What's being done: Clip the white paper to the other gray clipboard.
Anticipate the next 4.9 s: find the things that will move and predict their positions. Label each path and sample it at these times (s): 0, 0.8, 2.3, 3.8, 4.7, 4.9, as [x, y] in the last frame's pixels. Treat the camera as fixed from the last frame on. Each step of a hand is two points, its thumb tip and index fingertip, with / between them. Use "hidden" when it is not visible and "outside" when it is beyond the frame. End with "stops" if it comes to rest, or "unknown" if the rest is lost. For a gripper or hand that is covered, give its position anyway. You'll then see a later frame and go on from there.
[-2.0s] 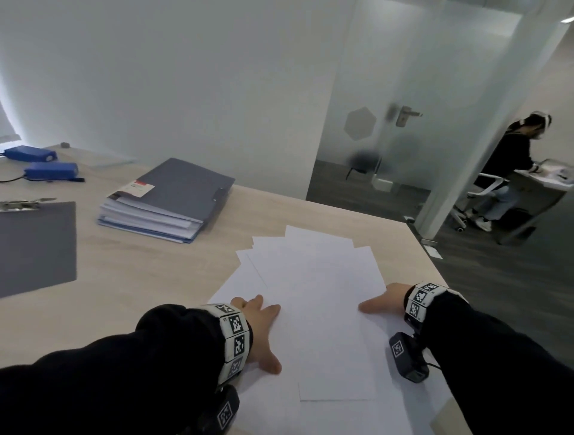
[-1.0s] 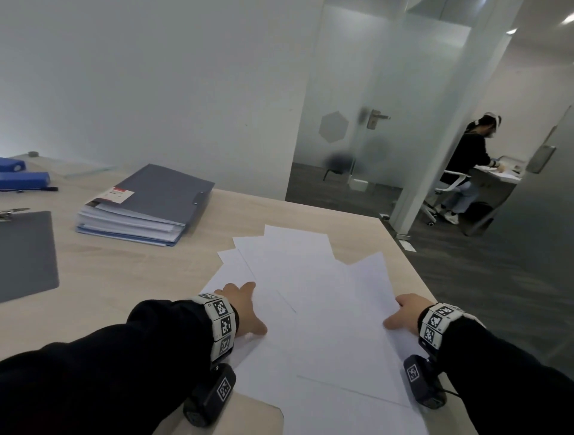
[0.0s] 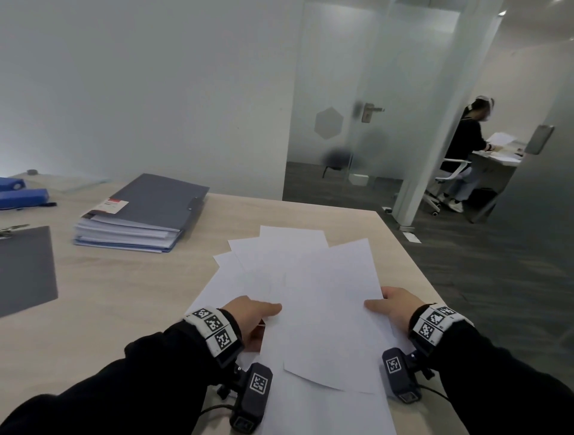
stack of white paper: [325, 314] [305, 274] [263, 254] [216, 254] stops
left hand: [281, 313]/[278, 319] [262, 270]/[260, 265] [236, 275]/[240, 278] [200, 270]/[206, 269] [203, 270]/[206, 272] [206, 271]/[207, 272]
right hand: [366, 306]/[364, 305] [346, 277]/[352, 298] [333, 263]/[318, 276] [306, 283]/[333, 276] [277, 282]/[281, 287] [274, 276]/[278, 283]

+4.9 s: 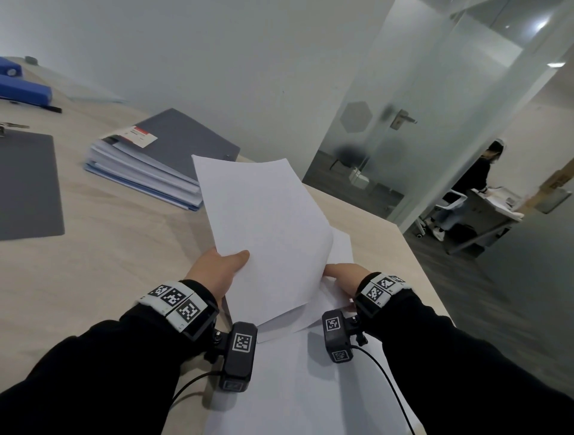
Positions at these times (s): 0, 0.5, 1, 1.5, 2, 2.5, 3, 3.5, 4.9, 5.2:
stack of white paper: [266, 235] [260, 235] [265, 261] [277, 267] [285, 278] [292, 285] [301, 302] [333, 275] [455, 322] [443, 321]
left hand: [252, 251]/[250, 251] [253, 246]/[251, 248] [256, 257]/[257, 253] [259, 257]/[259, 253] [262, 265]/[265, 258] [277, 284]/[276, 260] [275, 293]/[276, 264] [277, 270]/[282, 252] [318, 354]/[309, 291] outside/[333, 345]
right hand: [318, 275]/[320, 283] [356, 332]/[359, 324] [350, 308]/[361, 315] [336, 298]/[347, 317] [358, 313]/[357, 304] [332, 305]/[331, 296] [336, 306]/[328, 302] [383, 295]/[376, 286] [448, 357]/[449, 352] [441, 360]/[440, 349]

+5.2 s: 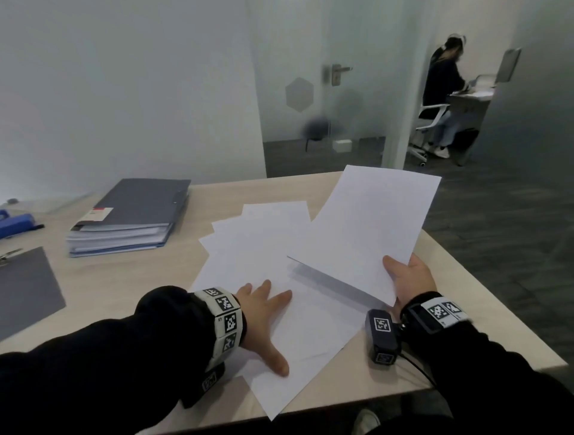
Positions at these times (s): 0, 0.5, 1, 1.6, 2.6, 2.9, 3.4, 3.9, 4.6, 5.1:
stack of white paper: [372, 229] [375, 228] [360, 240] [328, 268] [336, 230] [301, 214] [302, 229] [297, 226] [177, 239] [126, 247]
gray clipboard folder with metal clips: [27, 290] [27, 290] [27, 290] [27, 290] [27, 290] [27, 290] [27, 290] [27, 290] [27, 290] outside
left hand: [284, 373]/[288, 290] [268, 322]/[265, 296] [240, 236]/[227, 233] [345, 316]/[328, 268] [264, 270]/[248, 255] [253, 222]/[253, 213] [256, 237]/[259, 225] [247, 254]/[256, 247] [44, 330]/[46, 322] outside
right hand: [383, 260]/[380, 252] [387, 259]/[385, 249] [382, 264]/[380, 252] [350, 271]/[349, 266] [372, 261]/[366, 249] [349, 253]/[339, 237] [342, 255]/[336, 240] [339, 272]/[326, 260] [221, 273]/[211, 266] [174, 279]/[169, 274]

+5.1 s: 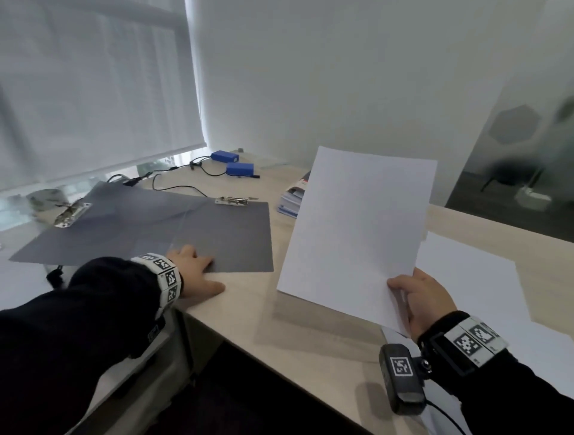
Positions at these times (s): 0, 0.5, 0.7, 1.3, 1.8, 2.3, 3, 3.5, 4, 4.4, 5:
stack of white paper: [359, 233] [379, 230] [410, 230] outside [561, 255] [363, 270] [320, 277] [308, 289] [305, 297] stops
gray clipboard folder with metal clips: [157, 233] [182, 274] [191, 269] [313, 284] [367, 307] [375, 309] stops
left hand: [228, 285]/[211, 257] [231, 363]/[247, 299] [241, 306]/[261, 283] [396, 315]/[391, 312] [474, 372]/[467, 338] [243, 245]/[250, 246] [264, 240]/[265, 236] [252, 273]/[256, 268] [246, 266]/[258, 267] [236, 267]/[260, 270] [244, 264]/[260, 266]
right hand: [388, 283]/[388, 277] [397, 284]/[400, 280] [420, 289]/[420, 279] [556, 292]/[552, 280] [559, 325]/[568, 321] [401, 314]/[392, 291] [357, 311]/[353, 295] [349, 312]/[348, 294] [353, 303]/[344, 307] [355, 308]/[353, 286] [354, 296]/[355, 304]

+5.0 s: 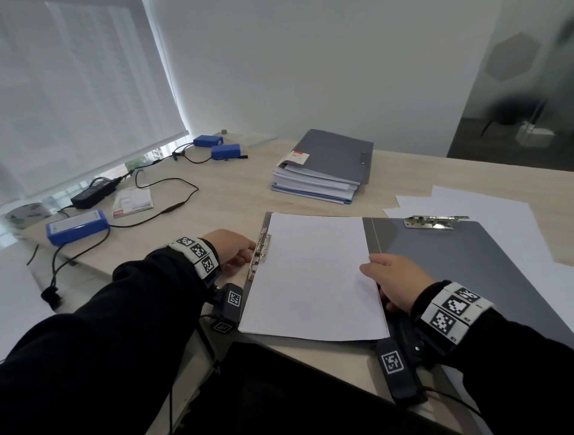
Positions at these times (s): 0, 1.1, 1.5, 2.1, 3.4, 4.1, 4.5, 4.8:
stack of white paper: [314, 275] [314, 274] [315, 274] [315, 274] [315, 274] [310, 272] [257, 260] [272, 264]
gray clipboard folder with metal clips: [390, 274] [390, 274] [390, 274] [390, 274] [390, 274] [387, 285] [316, 276] [325, 278]
left hand: [242, 251]/[259, 250] [242, 250]/[257, 248] [250, 246]/[265, 238] [252, 210]/[264, 217] [259, 274]/[250, 261] [254, 269]/[247, 260] [201, 257]/[200, 250] [283, 221]/[281, 215]
right hand: [363, 267]/[365, 274] [374, 256]/[367, 254] [376, 257]/[368, 255] [376, 256]/[368, 254] [378, 255]/[370, 255] [385, 251]/[378, 250] [471, 251]/[458, 252] [542, 255]/[526, 256]

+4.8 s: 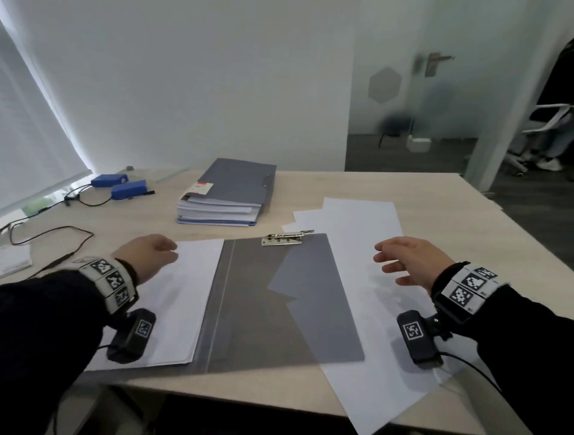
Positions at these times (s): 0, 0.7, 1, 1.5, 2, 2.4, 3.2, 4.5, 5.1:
stack of white paper: [170, 300] [181, 262] [155, 263] [225, 247] [225, 247] [225, 247] [225, 247] hidden hidden
gray clipboard folder with metal clips: [229, 302] [242, 268] [214, 268] [223, 255] stops
loose white paper sheets: [368, 296] [416, 292] [416, 298] [449, 301] [450, 299] [458, 287] [457, 276] [506, 290] outside
left hand: [176, 255]/[175, 249] [340, 327]/[342, 287] [299, 315]/[299, 277] [354, 329]/[342, 279] [356, 306]/[344, 272] [392, 315]/[369, 280] [378, 305]/[380, 270] [385, 259]/[378, 251] [429, 277]/[415, 270]
right hand: [382, 246]/[374, 249] [397, 296]/[378, 281] [408, 300]/[391, 286] [439, 281]/[434, 282] [473, 307]/[471, 280] [469, 277]/[487, 289] [464, 281]/[461, 265] [482, 287]/[477, 276] outside

